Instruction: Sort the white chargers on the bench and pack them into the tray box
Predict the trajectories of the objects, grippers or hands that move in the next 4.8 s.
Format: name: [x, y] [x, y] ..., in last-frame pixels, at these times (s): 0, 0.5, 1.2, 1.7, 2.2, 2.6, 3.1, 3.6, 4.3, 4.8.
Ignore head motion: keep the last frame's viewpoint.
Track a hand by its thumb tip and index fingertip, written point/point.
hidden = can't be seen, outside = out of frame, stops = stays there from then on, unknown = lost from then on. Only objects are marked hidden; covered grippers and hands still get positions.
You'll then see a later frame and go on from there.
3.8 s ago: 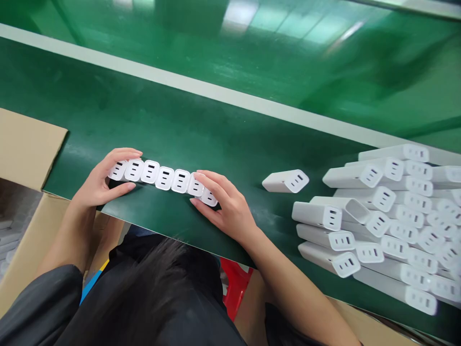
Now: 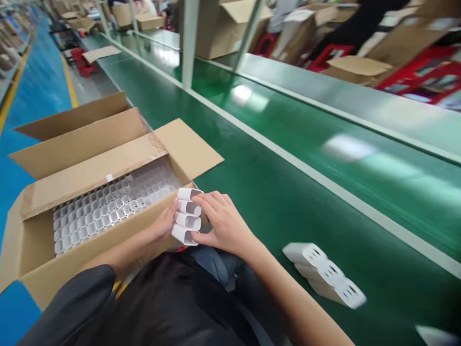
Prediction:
bunch of four white chargers: [187, 216] [149, 186] [130, 192] [129, 189] hidden hidden hidden hidden hidden hidden
bunch of three white chargers: [326, 275] [326, 275] [326, 275] [326, 275] [326, 275] [326, 275] [333, 282] [268, 219] [163, 183] [132, 192]
left hand: [176, 195]/[187, 199] [119, 208]/[123, 200] [127, 215]/[131, 206] [128, 214]/[129, 204] [124, 207]/[124, 203] [149, 198]/[153, 194] [342, 308]/[371, 292] [295, 193]/[297, 208] [118, 185]/[121, 181] [122, 186]/[124, 180]
right hand: [193, 225]/[192, 201] [148, 189]/[154, 181] [124, 192]/[139, 182] [129, 184]/[134, 186] [128, 183]/[132, 181] [279, 217]/[276, 202] outside/[434, 305] [292, 245]/[321, 227] [168, 184]/[159, 178] [137, 194]/[132, 198]

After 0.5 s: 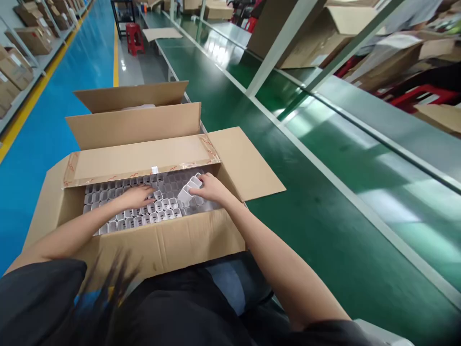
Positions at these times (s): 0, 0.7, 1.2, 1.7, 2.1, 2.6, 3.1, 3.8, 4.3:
bunch of four white chargers: [191, 188] [163, 185] [163, 183] hidden hidden hidden hidden hidden hidden
bunch of three white chargers: outside outside outside outside outside outside [348, 282] [206, 190] [165, 187]
left hand: [152, 200]/[155, 192] [156, 210]/[161, 201] [158, 208]/[160, 198] [156, 201]/[156, 196] [198, 206]/[201, 201] outside [447, 283]/[414, 292] [157, 177]/[159, 172] [161, 178]/[162, 172]
right hand: [191, 192]/[196, 184] [158, 184]/[173, 178] [166, 178]/[168, 180] [168, 178]/[170, 176] [413, 307]/[404, 281] outside outside [217, 195]/[207, 185] [173, 192]/[166, 193]

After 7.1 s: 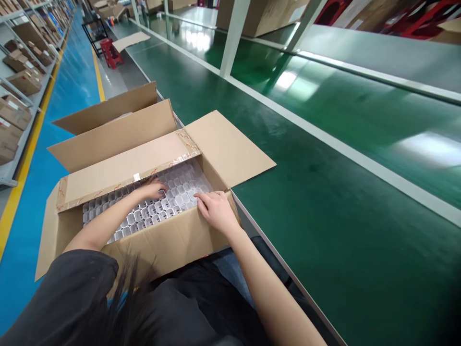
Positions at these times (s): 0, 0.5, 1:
left hand: [162, 193]/[165, 192] [163, 188]/[165, 187] [176, 197]/[182, 204]

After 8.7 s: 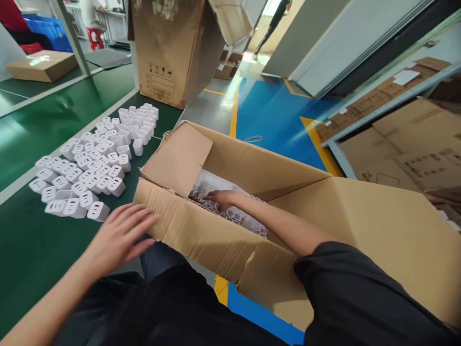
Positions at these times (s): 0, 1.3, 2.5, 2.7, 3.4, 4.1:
row of white chargers: hidden [199, 202] [177, 219] [84, 250] outside outside
left hand: [148, 240]/[158, 216] [203, 226]/[208, 214] [177, 238]/[176, 200] [84, 270]/[75, 227] outside outside
right hand: [219, 208]/[203, 200] [209, 215]/[191, 213] unknown

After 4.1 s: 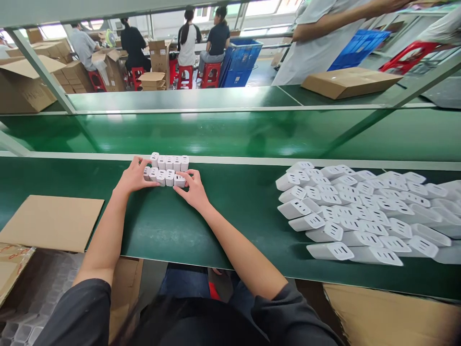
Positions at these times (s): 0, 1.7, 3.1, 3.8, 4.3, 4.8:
row of white chargers: hidden hidden outside hidden [237, 246] [167, 185]
left hand: [158, 183]/[151, 162] outside outside unknown
right hand: [176, 187]/[176, 175] outside outside outside [234, 249]/[218, 222] [194, 202]/[189, 180]

